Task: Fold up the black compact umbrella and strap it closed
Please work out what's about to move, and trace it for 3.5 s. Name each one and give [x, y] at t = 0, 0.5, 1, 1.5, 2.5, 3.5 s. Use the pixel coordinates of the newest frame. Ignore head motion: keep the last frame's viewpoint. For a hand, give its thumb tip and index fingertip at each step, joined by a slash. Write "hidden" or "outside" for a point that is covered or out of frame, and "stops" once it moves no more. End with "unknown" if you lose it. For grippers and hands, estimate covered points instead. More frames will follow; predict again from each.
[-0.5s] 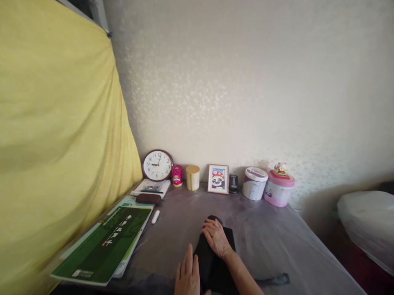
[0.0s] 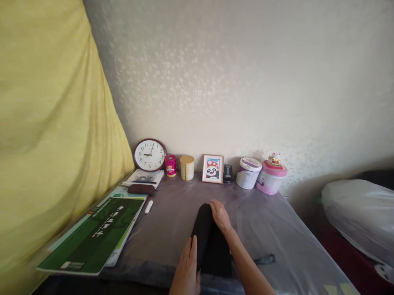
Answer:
left hand: [191, 273]/[194, 238] [193, 275]/[193, 238] [188, 279]/[192, 239] [188, 277]/[190, 239] [187, 275]/[191, 237] [187, 276]/[186, 242]
right hand: [212, 206]/[210, 203] [225, 233]/[227, 231] [216, 231]/[218, 225] [203, 221]/[205, 217] [195, 224]/[191, 229] [201, 208]/[199, 204]

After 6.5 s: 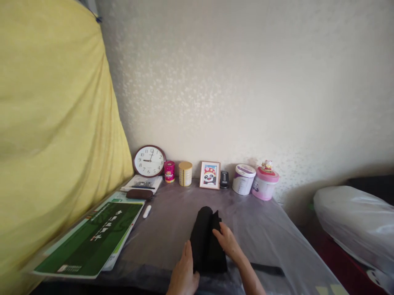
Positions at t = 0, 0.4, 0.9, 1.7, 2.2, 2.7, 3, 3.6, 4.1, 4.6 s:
left hand: [189, 275]/[188, 242] [191, 279]/[188, 243] [191, 277]/[187, 243] [196, 259]/[196, 243] [196, 270]/[196, 247] [197, 268]/[196, 240] [199, 267]/[195, 240] [189, 283]/[194, 241] stops
right hand: [215, 229]/[214, 229] [201, 226]/[202, 221] [195, 223]/[193, 231] [192, 230]/[189, 236] [195, 222]/[190, 225] [207, 207]/[205, 206] [222, 223]/[221, 222] [218, 232]/[216, 233] [219, 234]/[220, 233] [216, 237]/[211, 230]

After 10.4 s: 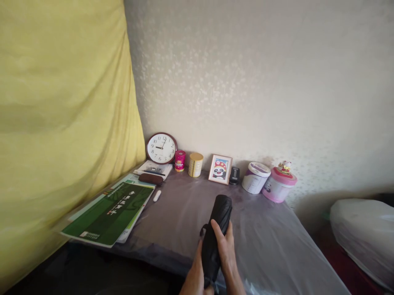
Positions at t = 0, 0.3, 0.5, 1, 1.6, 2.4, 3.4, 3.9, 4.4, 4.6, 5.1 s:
black compact umbrella: [214, 238] [214, 239] [213, 239] [212, 239] [206, 235] [205, 237] [203, 240] [203, 238] [204, 237] [204, 236] [206, 238]
left hand: [209, 291]/[204, 240] [212, 289]/[208, 243] [216, 285]/[211, 242] [217, 265]/[198, 236] [196, 262]/[194, 230] [194, 264]/[203, 236] [189, 276]/[192, 240] [184, 277]/[193, 240] [181, 276]/[194, 241] [182, 275]/[194, 240] [184, 273]/[194, 241]
right hand: [214, 220]/[221, 216] [217, 221]/[217, 220] [216, 220]/[216, 220] [217, 221]/[214, 221] [209, 227]/[221, 220] [209, 238]/[209, 237] [207, 219]/[205, 219] [203, 228]/[197, 224] [204, 229]/[200, 229] [204, 227]/[201, 227] [235, 236]/[232, 236]

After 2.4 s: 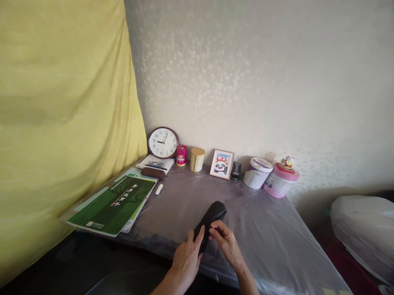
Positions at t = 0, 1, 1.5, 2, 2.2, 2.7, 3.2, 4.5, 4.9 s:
black compact umbrella: [206, 229] [204, 231] [204, 230] [205, 229] [205, 228] [208, 230] [199, 223] [202, 217] [211, 221]
left hand: [196, 254]/[204, 228] [190, 265]/[193, 231] [186, 265]/[194, 231] [183, 265]/[195, 232] [183, 264]/[195, 232] [186, 262]/[196, 233] [180, 248]/[186, 223] [187, 248]/[189, 235] [191, 257]/[191, 248]
right hand: [210, 230]/[211, 229] [209, 212]/[206, 212] [204, 221]/[199, 216] [205, 221]/[201, 222] [205, 219]/[203, 220] [235, 229]/[233, 229] [236, 235]/[233, 234] [240, 229]/[236, 228] unknown

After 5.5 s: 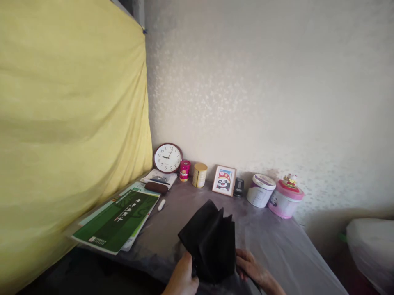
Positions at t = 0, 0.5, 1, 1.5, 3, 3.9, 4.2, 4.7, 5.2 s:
black compact umbrella: [209, 242] [218, 250] [218, 251] [218, 251] [219, 247] [219, 254] [219, 253] [217, 252] [216, 252]
left hand: [195, 279]/[199, 249] [196, 284]/[197, 245] [198, 288]/[201, 247] [199, 287]/[209, 258] [204, 270]/[213, 253] outside/[212, 253] outside/[211, 253] outside/[209, 258] [202, 291]/[203, 263]
right hand: [231, 257]/[234, 267] [255, 253]/[252, 255] [234, 234]/[226, 229] [217, 226]/[212, 225] [213, 235]/[208, 234] [248, 249]/[247, 249] [241, 247]/[240, 244] [217, 231]/[217, 226] [210, 233]/[211, 228]

